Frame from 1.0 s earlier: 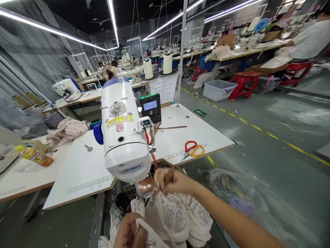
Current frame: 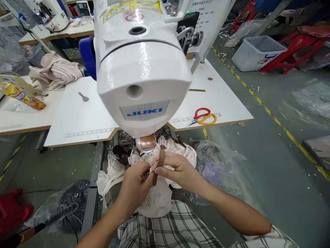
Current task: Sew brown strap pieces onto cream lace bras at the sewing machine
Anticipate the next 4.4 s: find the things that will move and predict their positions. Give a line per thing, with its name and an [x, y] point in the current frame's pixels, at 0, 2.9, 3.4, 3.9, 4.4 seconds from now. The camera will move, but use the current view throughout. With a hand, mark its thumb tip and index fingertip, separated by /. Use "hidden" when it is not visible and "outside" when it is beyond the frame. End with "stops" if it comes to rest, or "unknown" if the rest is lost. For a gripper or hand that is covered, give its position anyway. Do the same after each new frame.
cream lace bra: [156, 196] [155, 166] [157, 161] [154, 160] [159, 161]
left hand: [155, 169]/[146, 180] [145, 145]/[149, 140] [144, 145]/[147, 142] [139, 146]/[142, 141] [141, 151]/[143, 142]

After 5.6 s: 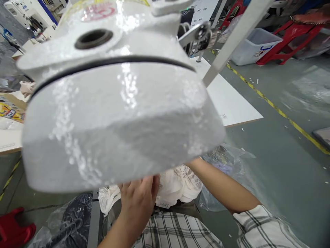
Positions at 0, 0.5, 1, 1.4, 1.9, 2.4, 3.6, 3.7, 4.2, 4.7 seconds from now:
cream lace bra: [168, 187] [164, 181] [159, 183] [157, 183] [156, 183] [179, 203] [187, 247] outside [169, 178] [169, 178]
brown strap piece: hidden hidden hidden hidden hidden [196, 197] [243, 200] [252, 200] hidden hidden
cream lace bra: hidden hidden hidden hidden hidden hidden hidden hidden [113, 195] [120, 207]
left hand: [155, 173]/[157, 159] [148, 176]/[139, 160] [133, 164]/[137, 164] [128, 164]/[134, 159] [128, 166]/[134, 166] [158, 182]/[166, 177] [156, 207]/[153, 193] [140, 198]/[140, 187] [144, 191]/[148, 178] unknown

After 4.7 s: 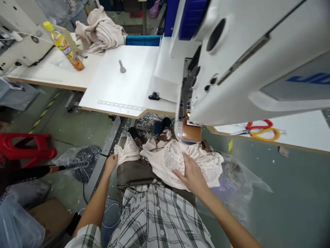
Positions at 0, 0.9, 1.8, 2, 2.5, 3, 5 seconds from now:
cream lace bra: [147, 157] [243, 219] [246, 181] [241, 182] [263, 208] [233, 199] [234, 155]
brown strap piece: hidden hidden [235, 74] [259, 82] [234, 154] [240, 162] hidden
right hand: [175, 170]/[183, 153] outside/[236, 230] [235, 69]/[229, 73] [253, 75]/[245, 80] [237, 159]/[236, 131] [313, 133]/[290, 130] unknown

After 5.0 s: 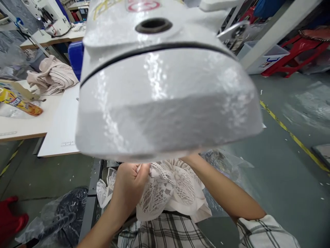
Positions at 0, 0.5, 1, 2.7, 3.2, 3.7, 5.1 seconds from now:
cream lace bra: [170, 192] [169, 191] [168, 188] [167, 184] [167, 183] [166, 184] [164, 182]

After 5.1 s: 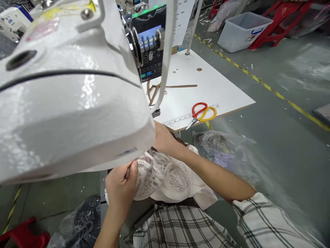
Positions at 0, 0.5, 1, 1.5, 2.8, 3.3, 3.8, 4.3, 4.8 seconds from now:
cream lace bra: [165, 178] [165, 180] [166, 178] [162, 186] [172, 173] stops
cream lace bra: hidden hidden hidden [94, 238] outside outside [174, 244] [173, 222] outside
brown strap piece: hidden hidden hidden hidden hidden [157, 105] [154, 92] [202, 124] outside
left hand: [134, 163]/[137, 158] [129, 165]/[133, 159] [136, 170]/[133, 165] [137, 195]/[138, 208] outside outside/[167, 230] unknown
right hand: [142, 135]/[141, 135] [139, 137]/[139, 137] [149, 145]/[148, 147] outside outside [178, 194]/[176, 190] [150, 83]/[154, 83] [168, 114]/[169, 123] [178, 164]/[182, 173]

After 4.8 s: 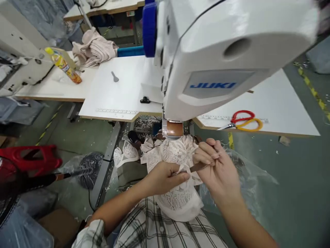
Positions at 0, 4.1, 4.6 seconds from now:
cream lace bra: [178, 193] [181, 151] [177, 149]
left hand: [189, 175]/[173, 181] [178, 127]/[184, 124] [174, 129]/[177, 126]
right hand: [215, 138]/[217, 145] [185, 107]/[191, 109] [183, 106]/[185, 108]

